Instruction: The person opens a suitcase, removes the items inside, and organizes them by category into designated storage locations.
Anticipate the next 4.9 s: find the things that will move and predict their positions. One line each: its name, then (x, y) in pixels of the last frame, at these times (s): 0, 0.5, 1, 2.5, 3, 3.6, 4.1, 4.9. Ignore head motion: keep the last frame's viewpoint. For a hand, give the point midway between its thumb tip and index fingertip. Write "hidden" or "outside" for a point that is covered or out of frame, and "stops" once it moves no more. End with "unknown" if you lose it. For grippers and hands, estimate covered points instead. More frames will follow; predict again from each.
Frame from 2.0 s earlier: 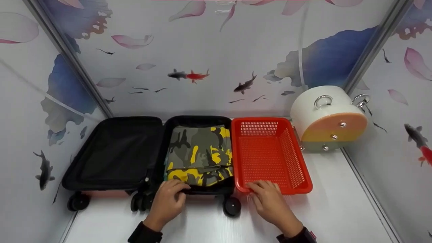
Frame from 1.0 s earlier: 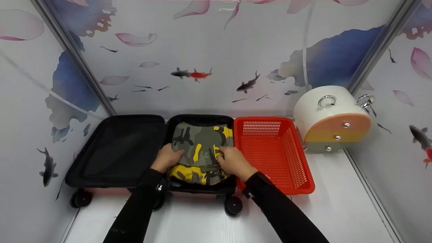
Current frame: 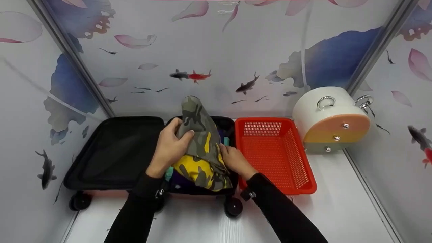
yellow and grey camouflage garment: (201, 147) (205, 140) (237, 145) (271, 155) stops
folded purple cloth: (180, 181) (180, 181) (180, 181) (180, 181) (180, 181) (199, 157) (200, 157) (204, 146)
left hand: (195, 131) (193, 125) (214, 136) (235, 167) (202, 155) (188, 146) (188, 152) (198, 133)
right hand: (222, 149) (224, 143) (261, 138) (263, 168) (235, 160) (219, 147) stops

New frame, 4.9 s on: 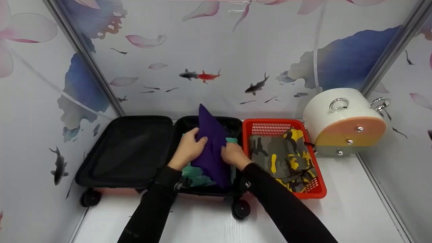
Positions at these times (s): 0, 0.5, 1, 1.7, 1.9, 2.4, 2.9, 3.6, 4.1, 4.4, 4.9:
folded purple cloth: (213, 147) (217, 151) (241, 151) (279, 160) (278, 161) (275, 159) stops
green and white tie-dye cloth: (196, 173) (196, 173) (196, 173) (196, 173) (196, 173) (196, 173) (204, 160) (205, 159) (207, 159) (208, 157) (234, 138)
left hand: (207, 133) (219, 131) (230, 138) (260, 156) (258, 160) (208, 137) (190, 147) (189, 145) (197, 144) (199, 137) (225, 131)
right hand: (227, 148) (227, 144) (260, 134) (293, 143) (294, 147) (254, 140) (227, 150) (229, 153) (229, 158) (231, 153) (263, 132)

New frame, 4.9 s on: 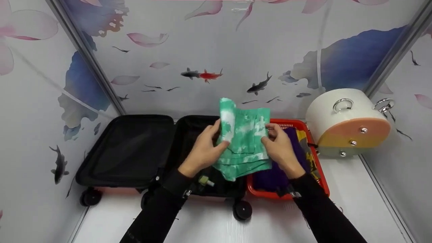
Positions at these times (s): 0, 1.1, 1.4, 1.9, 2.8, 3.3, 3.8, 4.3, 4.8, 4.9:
green and white tie-dye cloth: (243, 140) (278, 157) (276, 132) stops
red plastic basket: (286, 159) (286, 159) (286, 159) (284, 159) (281, 141) (279, 134) stops
left hand: (228, 131) (251, 164) (232, 180) (225, 198) stops
right hand: (266, 133) (307, 146) (286, 162) (269, 195) (269, 173) (269, 166) (269, 164) (319, 119) (347, 98) (344, 100)

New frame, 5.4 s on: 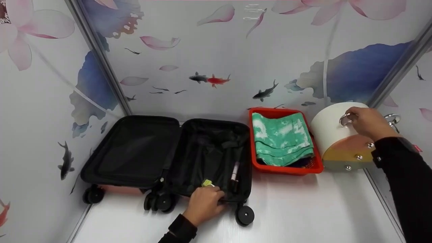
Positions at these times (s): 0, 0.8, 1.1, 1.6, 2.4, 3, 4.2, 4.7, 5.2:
white cosmetic organizer with colored drawers: (351, 136) (361, 163) (367, 178) (359, 200) (339, 204) (331, 204) stops
left hand: (227, 201) (226, 201) (227, 201) (227, 201) (226, 200) (227, 201) (263, 197) (299, 194) (295, 193)
right hand: (350, 117) (358, 146) (360, 155) (352, 161) (327, 160) (318, 158) stops

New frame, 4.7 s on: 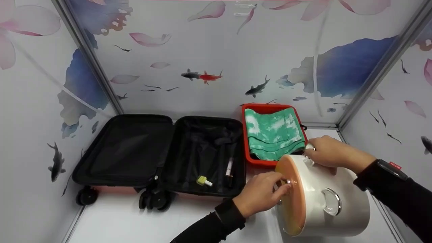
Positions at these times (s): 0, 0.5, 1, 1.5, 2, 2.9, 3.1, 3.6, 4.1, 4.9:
small yellow nail polish bottle: (204, 181) (204, 181) (204, 181) (204, 181) (204, 181) (205, 181) (205, 181) (222, 162) (273, 165) (291, 188)
left hand: (292, 186) (288, 186) (271, 185) (268, 183) (225, 169) (209, 181) (209, 182) (224, 163) (277, 165) (289, 188)

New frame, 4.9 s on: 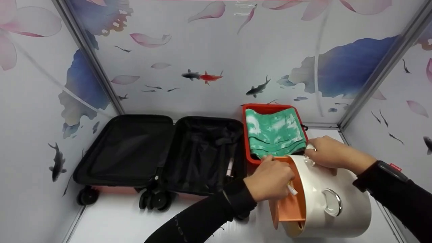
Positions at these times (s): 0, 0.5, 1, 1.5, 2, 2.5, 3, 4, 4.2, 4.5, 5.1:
small yellow nail polish bottle: (291, 188) (284, 196) (285, 190) (285, 190) (285, 190) hidden hidden hidden hidden hidden hidden
left hand: (289, 188) (288, 192) (280, 162) (270, 183) (281, 181) (294, 182) (283, 187) (281, 193) (276, 193) (268, 192) (259, 180)

